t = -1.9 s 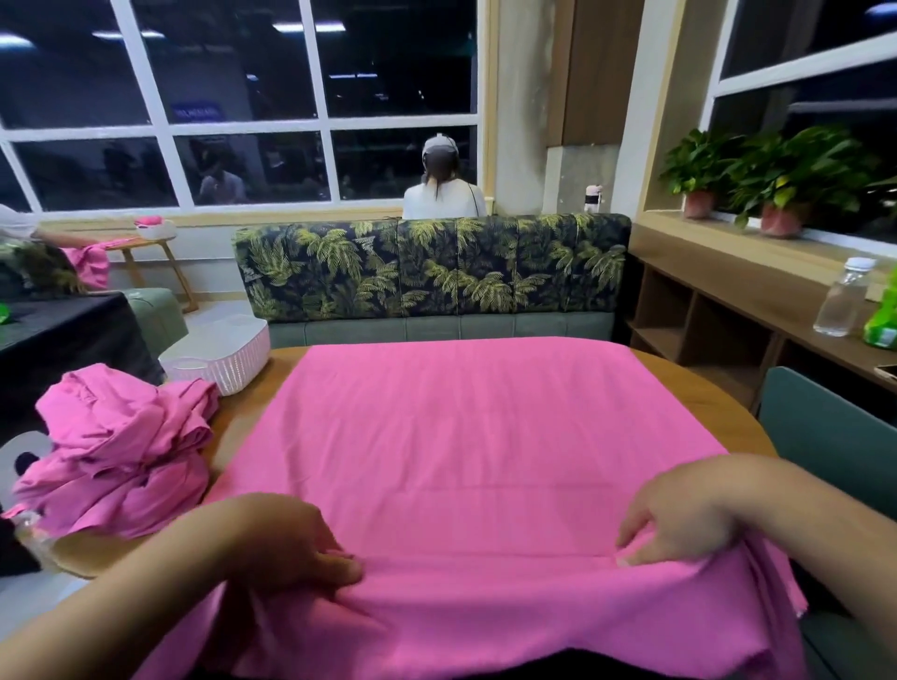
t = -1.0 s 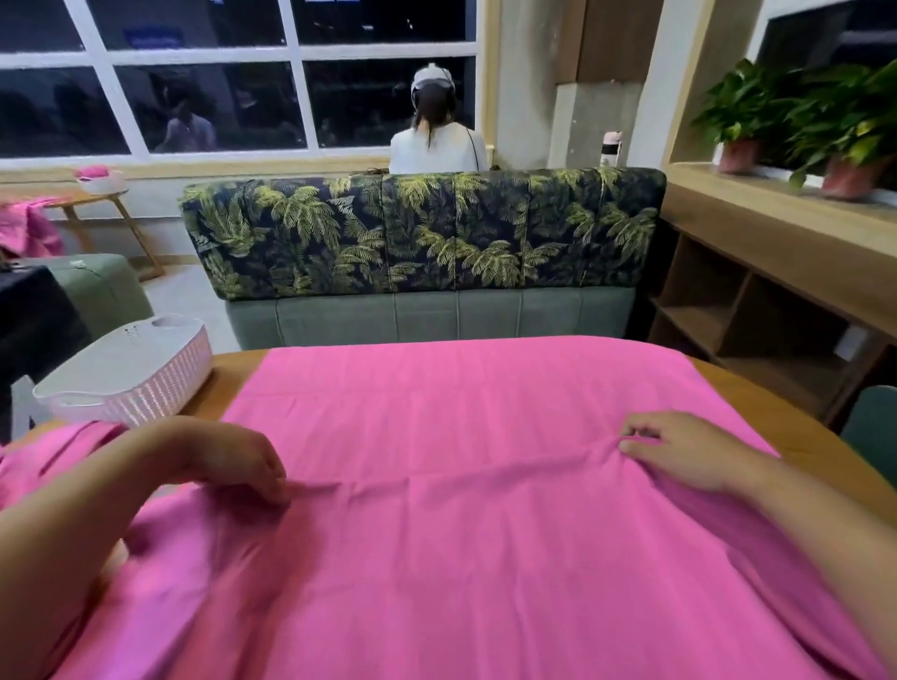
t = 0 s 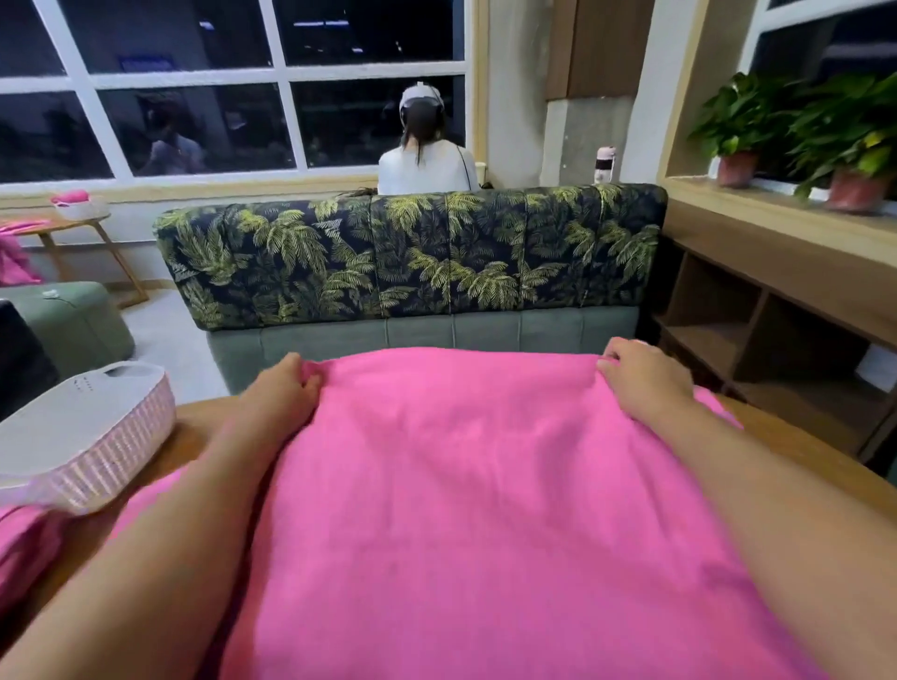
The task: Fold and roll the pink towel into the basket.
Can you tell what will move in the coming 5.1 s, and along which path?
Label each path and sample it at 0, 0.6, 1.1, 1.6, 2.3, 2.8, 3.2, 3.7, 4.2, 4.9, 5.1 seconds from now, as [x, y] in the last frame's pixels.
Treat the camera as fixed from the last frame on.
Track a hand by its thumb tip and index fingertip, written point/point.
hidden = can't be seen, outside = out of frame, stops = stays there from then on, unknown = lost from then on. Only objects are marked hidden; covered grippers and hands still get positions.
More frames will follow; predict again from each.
pink towel: [484, 512] [474, 504] [475, 549] [490, 653] outside outside outside [480, 609] [462, 565] [432, 583] [432, 582]
left hand: [315, 382]/[300, 388] [316, 413]/[306, 424] [290, 479]/[275, 496] [256, 576]/[233, 602] outside outside outside [254, 460]/[240, 470] [266, 457]/[246, 435] [190, 509]/[201, 495] [187, 510]/[187, 509]
right hand: [602, 362]/[604, 368] [607, 395]/[607, 393] [637, 444]/[635, 436] [693, 530]/[687, 512] [787, 664]/[769, 630] outside outside [668, 422]/[657, 416] [549, 435]/[556, 405] [539, 467]/[540, 461] [550, 464]/[567, 464]

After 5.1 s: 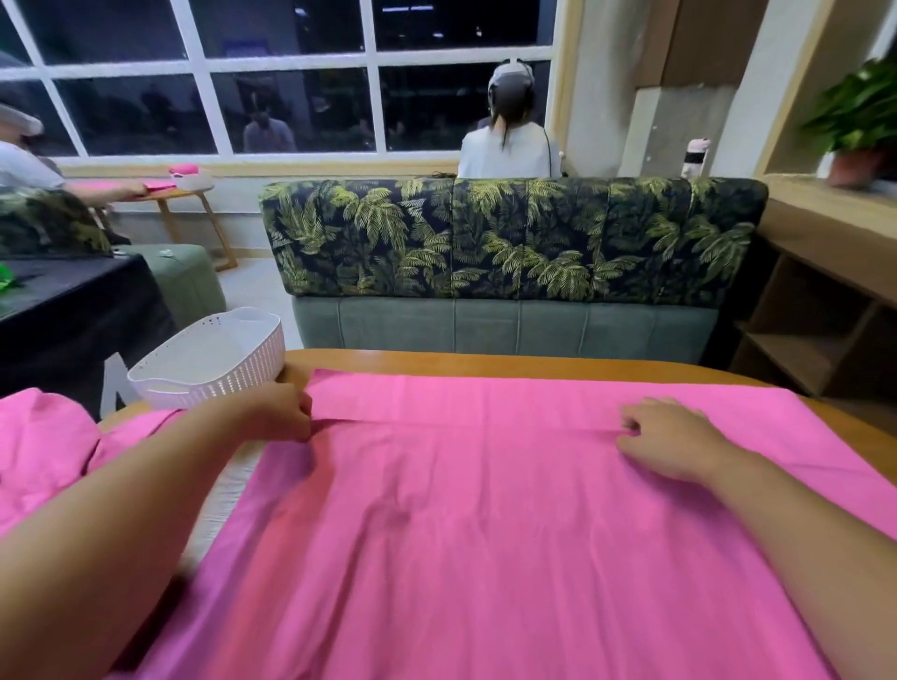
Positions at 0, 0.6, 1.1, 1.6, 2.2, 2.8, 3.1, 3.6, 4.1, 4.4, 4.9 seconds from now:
pink towel: [505, 526] [493, 519] [496, 498] [494, 493] [499, 504] [508, 522] [516, 515] [518, 517] [511, 506] [516, 517] [561, 520]
left hand: [301, 432]/[301, 432] [271, 337]/[267, 335] [320, 395]/[318, 385] [313, 378]/[312, 375] [300, 371]/[300, 387] [286, 421]/[294, 401] [421, 465]/[424, 443] [484, 455]/[480, 416] [371, 393]/[351, 368] [407, 403]/[402, 393] [602, 445]/[595, 437]
right hand: [623, 439]/[641, 441] [684, 394]/[672, 395] [632, 383]/[627, 385] [641, 379]/[634, 382] [564, 417]/[561, 403] [569, 418]/[571, 402] [594, 400]/[581, 396] [561, 425]/[563, 394] [546, 436]/[561, 394] [548, 434]/[564, 396] [754, 425]/[732, 416]

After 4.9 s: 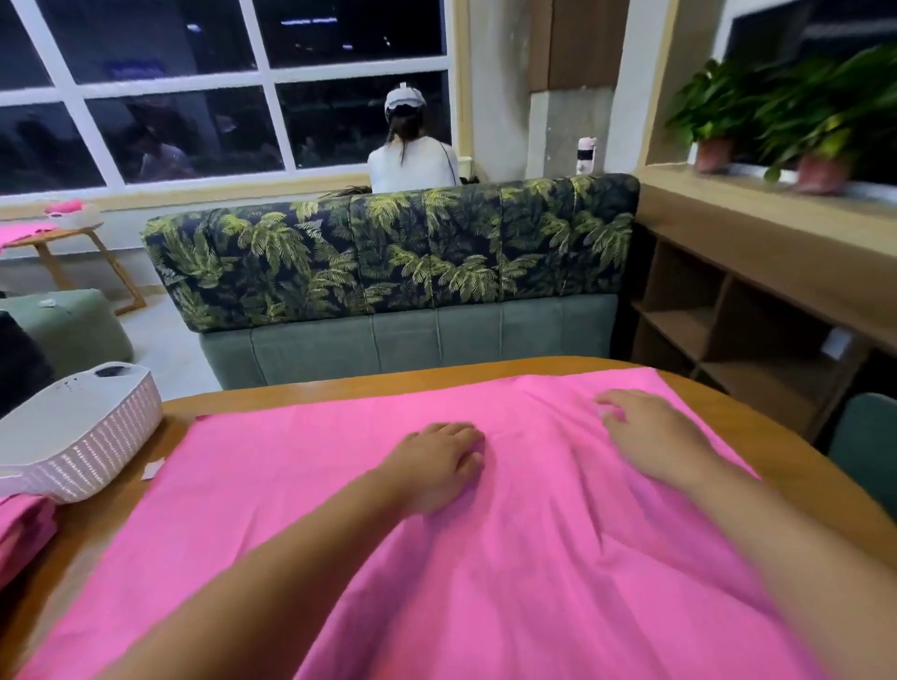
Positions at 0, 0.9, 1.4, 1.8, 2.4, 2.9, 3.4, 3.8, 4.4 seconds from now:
pink towel: [448, 533] [515, 470] [512, 484] [512, 483] [521, 488] [527, 488] [497, 471] [522, 484] [512, 488]
left hand: [478, 453]/[478, 444] [497, 388]/[500, 386] [504, 389]/[514, 387] [526, 400]/[521, 390] [555, 422]/[562, 398] [558, 424]/[562, 397] [546, 415]/[562, 398] [544, 411]/[560, 394] [553, 416]/[551, 385]
right hand: [610, 410]/[596, 403] [648, 381]/[640, 382] [661, 363]/[648, 350] [659, 377]/[656, 362] [731, 448]/[721, 433] [742, 376]/[744, 380] [540, 482]/[519, 443] [653, 443]/[654, 410] [602, 395]/[605, 369]

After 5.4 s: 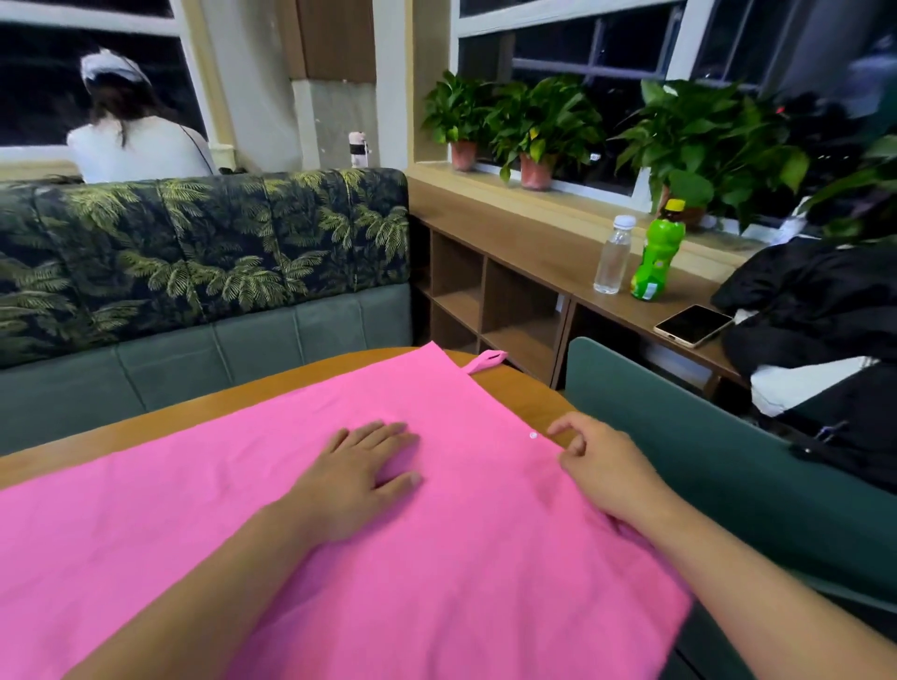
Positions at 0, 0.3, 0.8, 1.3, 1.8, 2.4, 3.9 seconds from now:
pink towel: [350, 540] [326, 554] [275, 572] [291, 575] [278, 546] [306, 567] [362, 593]
left hand: [417, 475]/[415, 433] [380, 450]/[380, 442] [198, 479]/[211, 465] [225, 488]/[234, 462] [209, 482]/[212, 448] [279, 497]/[280, 475] [534, 513]/[554, 493]
right hand: [565, 458]/[546, 440] [534, 462]/[507, 426] [220, 613]/[232, 528] [380, 448]/[393, 408] [342, 412]/[356, 379] [475, 434]/[466, 415] [688, 573]/[639, 527]

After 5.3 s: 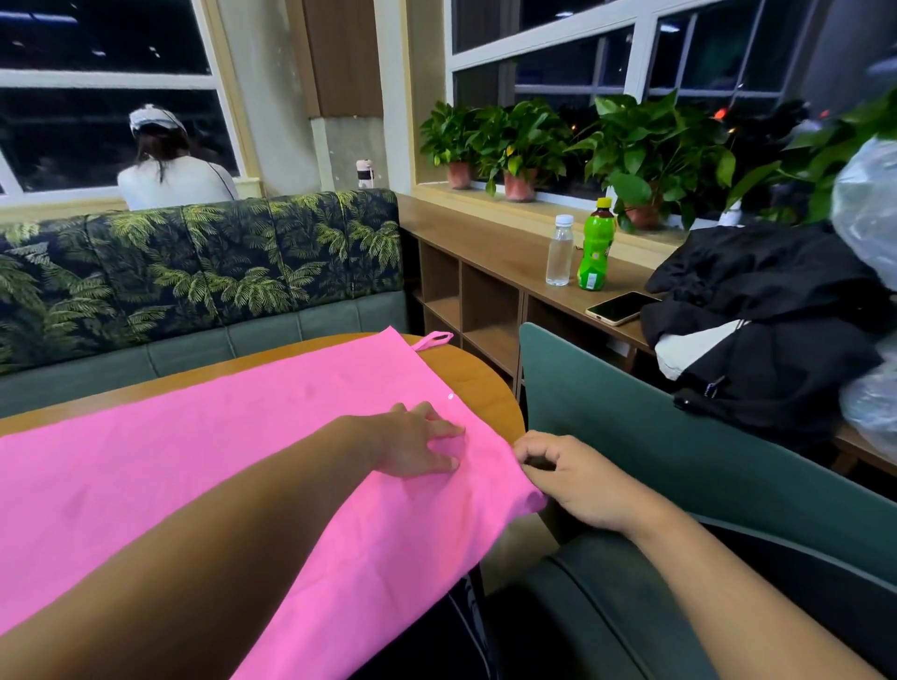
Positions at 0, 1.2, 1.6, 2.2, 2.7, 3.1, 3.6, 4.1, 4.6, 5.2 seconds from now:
pink towel: [266, 491] [270, 505] [267, 504] [251, 515] [210, 548] [210, 548] [132, 546] [122, 556] [76, 563] [31, 608]
left hand: [458, 461]/[462, 429] [456, 461]/[460, 430] [462, 466]/[461, 430] [466, 475]/[456, 417] [170, 506]/[173, 463] outside outside outside outside outside
right hand: [513, 468]/[507, 480] [528, 541]/[526, 553] [537, 477]/[533, 521] [497, 463]/[496, 471] [193, 478]/[192, 477] outside outside outside stops

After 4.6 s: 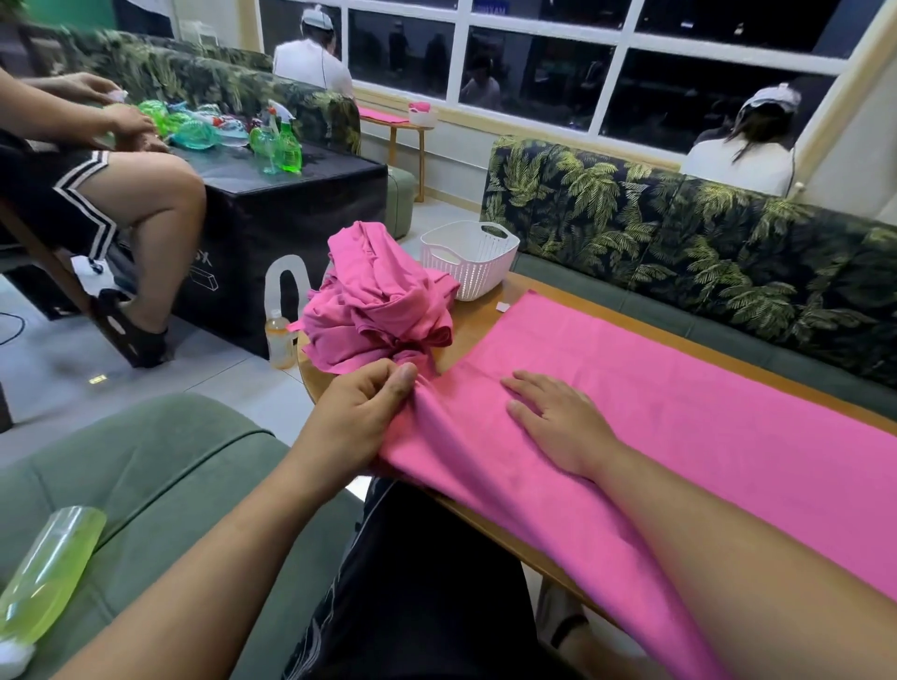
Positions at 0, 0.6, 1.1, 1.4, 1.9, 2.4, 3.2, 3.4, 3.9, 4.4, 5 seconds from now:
pink towel: [645, 456] [620, 463] [652, 485] [688, 520] [710, 510] [706, 471] [785, 481] [809, 477] [806, 482] [804, 487] [823, 502]
left hand: [413, 368]/[403, 405] [365, 480]/[351, 505] [403, 473]/[382, 456] [523, 440]/[515, 430] [595, 388]/[575, 353] [613, 352]/[595, 324] [744, 574]/[744, 554] [755, 498]/[740, 495] [687, 455]/[697, 455] [688, 552]/[679, 529] [699, 590]/[692, 587]
right hand: [511, 401]/[504, 377] [510, 402]/[504, 377] [521, 409]/[515, 386] [679, 448]/[674, 425] [896, 518]/outside [871, 450]/[896, 439] [853, 578]/[827, 546] [827, 601]/[820, 571] [758, 562]/[758, 543] [770, 553]/[760, 551] [828, 586]/[820, 574]

